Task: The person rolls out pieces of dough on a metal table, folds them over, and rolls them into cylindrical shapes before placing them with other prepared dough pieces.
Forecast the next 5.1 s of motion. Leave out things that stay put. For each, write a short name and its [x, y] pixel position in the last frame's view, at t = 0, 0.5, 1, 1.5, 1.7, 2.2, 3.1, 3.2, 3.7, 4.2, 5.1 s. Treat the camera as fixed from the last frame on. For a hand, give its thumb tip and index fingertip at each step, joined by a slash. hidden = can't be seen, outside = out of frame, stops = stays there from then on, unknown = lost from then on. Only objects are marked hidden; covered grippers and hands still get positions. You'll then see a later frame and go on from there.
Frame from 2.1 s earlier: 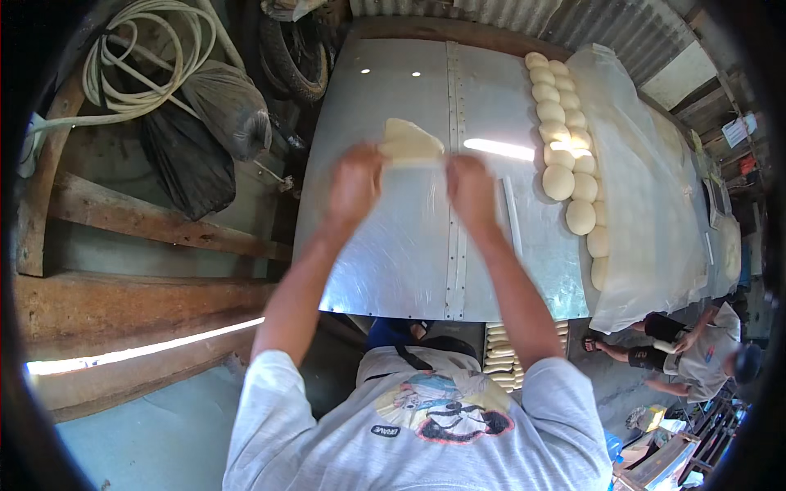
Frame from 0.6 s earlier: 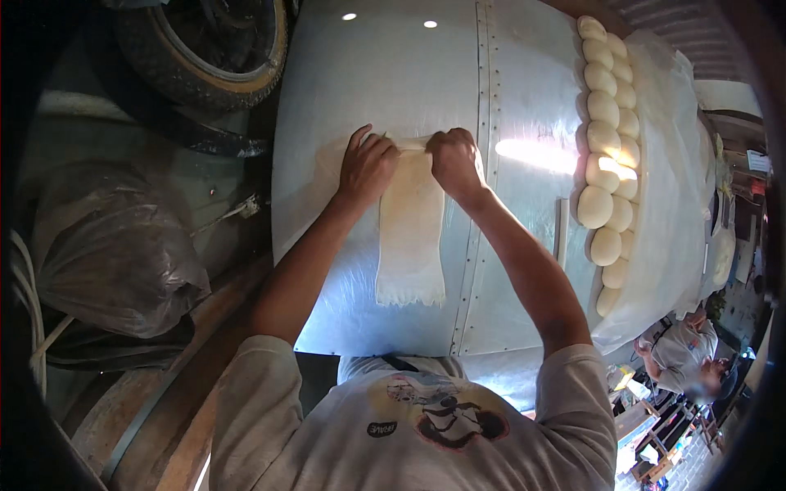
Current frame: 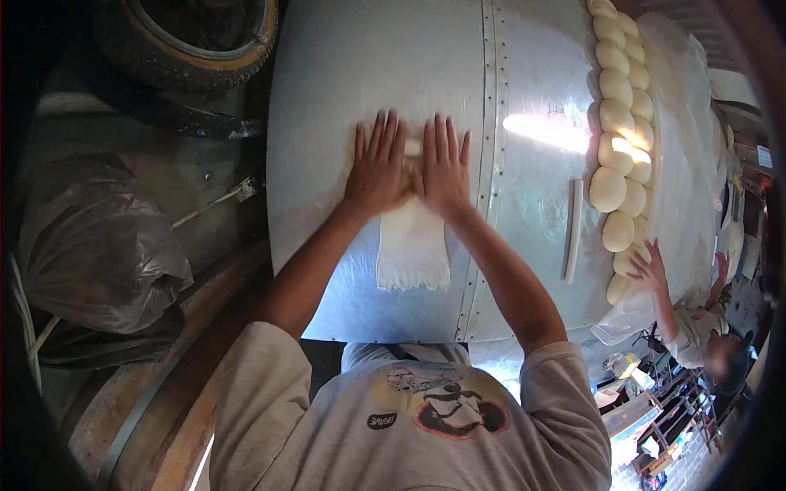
pale dough piece: [413, 215] [409, 232] [408, 255] [412, 289] [407, 274] [417, 261] [405, 239] [408, 253] [402, 251] [381, 258] [529, 332]
white rolling pin: [574, 231] [574, 231] [574, 231] [574, 231] [574, 231] [574, 231] [574, 231] [574, 231] [574, 231] [574, 231] [544, 217]
left hand: [413, 175]/[399, 124] [414, 225]/[390, 173] [405, 281]/[385, 240] [389, 316]/[387, 295] [381, 285]/[391, 262] [434, 291]/[424, 250] [381, 251]/[359, 214] [388, 265]/[359, 230] [362, 271]/[350, 240] [296, 264]/[294, 245] [528, 233]/[533, 216]
right hand: [413, 160]/[431, 124] [418, 209]/[431, 178] [426, 271]/[434, 241] [441, 313]/[438, 295] [434, 283]/[425, 257] [409, 280]/[416, 244] [433, 235]/[454, 202] [432, 241]/[453, 207] [434, 264]/[442, 231] [407, 289]/[397, 276] [529, 329]/[530, 327]

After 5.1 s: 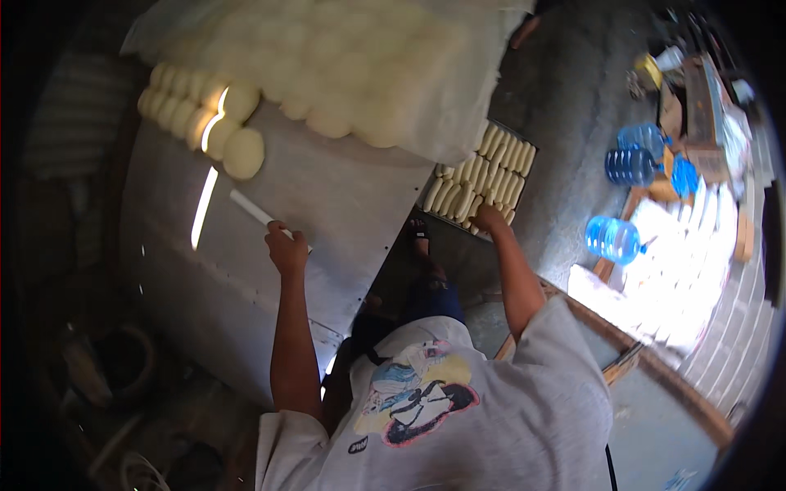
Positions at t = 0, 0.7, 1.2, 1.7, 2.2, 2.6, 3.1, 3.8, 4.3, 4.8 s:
pale dough piece: [243, 153] [248, 154] [260, 399] [266, 348] [241, 331] [247, 322] [254, 323] [250, 330] [256, 332] [226, 364]
white rolling pin: [268, 220] [277, 318] [234, 369] [270, 342] [225, 308] [214, 293] [297, 346] [265, 245] [293, 232] [293, 232]
left hand: [293, 228]/[277, 220] [299, 329]/[297, 329] [259, 368]/[255, 369] [269, 352]/[254, 351] [227, 317]/[212, 316] [217, 307]/[217, 315] [309, 361]/[281, 353] [267, 377]/[255, 374] [220, 304]/[202, 297] [208, 358]/[208, 352]
right hand: [468, 222]/[474, 215] [263, 151]/[270, 147] [275, 360]/[266, 367] [278, 320]/[261, 308] [216, 280]/[207, 263] [197, 265]/[186, 246] [309, 350]/[293, 318] [309, 258]/[302, 244] [213, 295]/[203, 287] [202, 325]/[202, 327]

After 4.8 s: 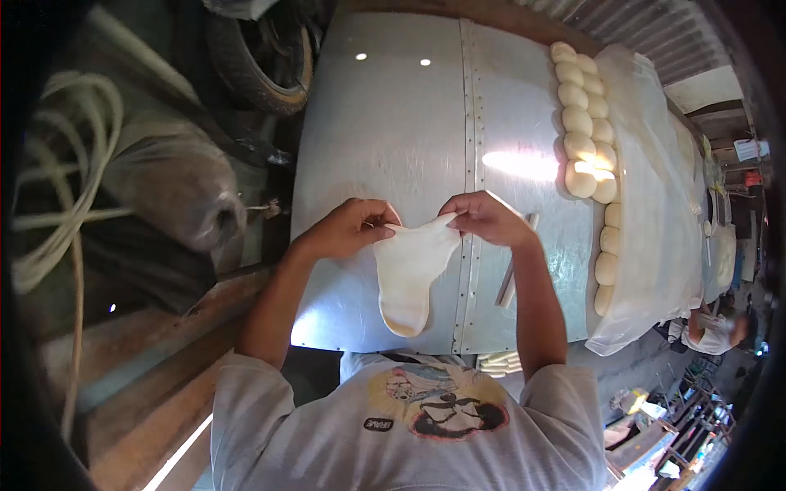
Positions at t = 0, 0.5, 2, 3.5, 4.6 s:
pale dough piece: [410, 268] [440, 230] [411, 238] [415, 275] hidden
left hand: [387, 229]/[393, 225] [386, 229]/[399, 218] [389, 182]/[396, 174] [397, 325]/[391, 286] [425, 248]/[405, 211]
right hand: [450, 219]/[441, 217] [492, 234]/[484, 217] [418, 173]/[410, 167] [439, 314]/[442, 284] [403, 236]/[405, 206]

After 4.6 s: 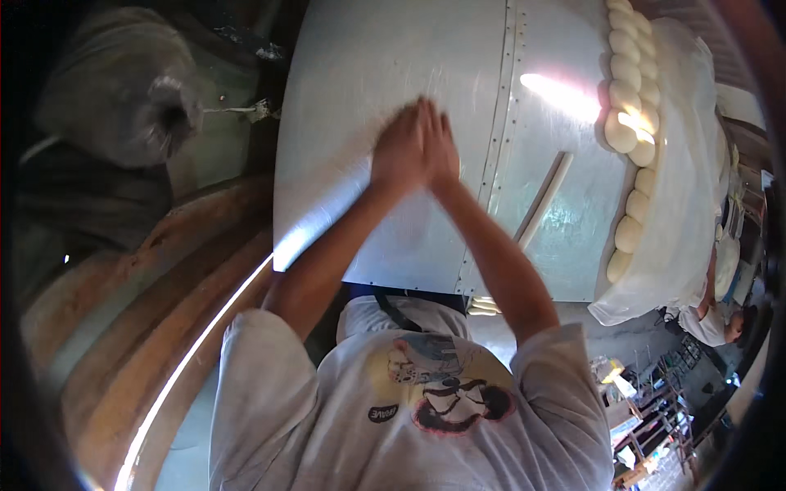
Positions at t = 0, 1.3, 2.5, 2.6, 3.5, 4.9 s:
pale dough piece: hidden [420, 133] [540, 345] [541, 340] hidden hidden
pale dough piece: [620, 131] [620, 131] [620, 131] [620, 131] [621, 133] [420, 175]
white rolling pin: [544, 203] [544, 203] [544, 203] [544, 203] [475, 178] [421, 151]
left hand: [435, 165]/[415, 120] [391, 115]/[361, 81] [502, 188]/[492, 165] [507, 195]/[499, 169] [458, 204]/[446, 195] [393, 111]/[381, 82]
right hand: [409, 148]/[414, 114] [458, 112]/[479, 90] [536, 348]/[542, 339] [543, 342]/[548, 336] [591, 133]/[591, 132] [460, 128]/[475, 106]

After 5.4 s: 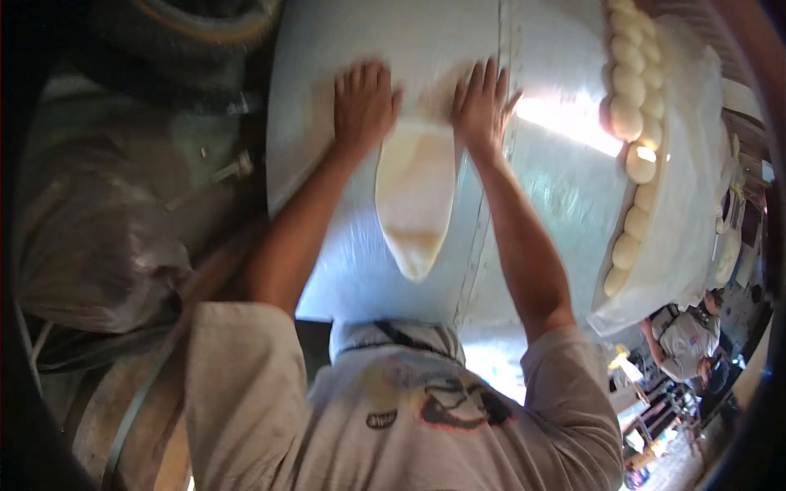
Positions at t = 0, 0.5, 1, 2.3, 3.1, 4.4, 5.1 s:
pale dough piece: [415, 196] [414, 196] [417, 225] [415, 237] [417, 222] [409, 195] [416, 207]
white rolling pin: [420, 126] [415, 197] [414, 249] [565, 223] stops
left hand: [403, 102]/[388, 76] [396, 169]/[376, 147] [393, 229]/[370, 197] [406, 134]/[412, 124] [367, 231]/[376, 217] [393, 118]/[406, 107] [417, 141]/[403, 94]
right hand: [464, 89]/[482, 67] [443, 163]/[477, 131] [434, 233]/[459, 204] [459, 153]/[451, 145] [462, 240]/[454, 227] [439, 114]/[427, 105] [420, 126]/[434, 93]

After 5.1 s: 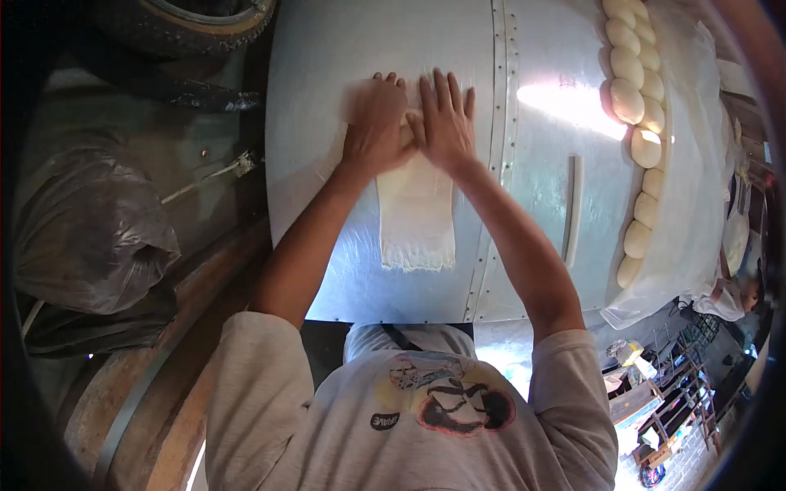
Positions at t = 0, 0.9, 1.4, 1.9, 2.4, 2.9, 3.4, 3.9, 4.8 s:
pale dough piece: [415, 196] [418, 221] [419, 259] [414, 233] [410, 250] [408, 232] [410, 213] [399, 224] [529, 383]
left hand: [413, 136]/[396, 90] [409, 230]/[382, 182] [397, 284]/[388, 258] [382, 247]/[390, 228] [424, 268]/[413, 227] [414, 258]/[392, 210] [385, 196]/[347, 161] [339, 242]/[326, 215] [508, 215]/[508, 200]
right hand: [416, 121]/[427, 89] [446, 214]/[448, 198] [443, 283]/[445, 257] [453, 243]/[440, 219] [407, 262]/[413, 225] [413, 235]/[433, 196] [439, 189]/[463, 155] [437, 235]/[459, 200] [530, 394]/[539, 380]

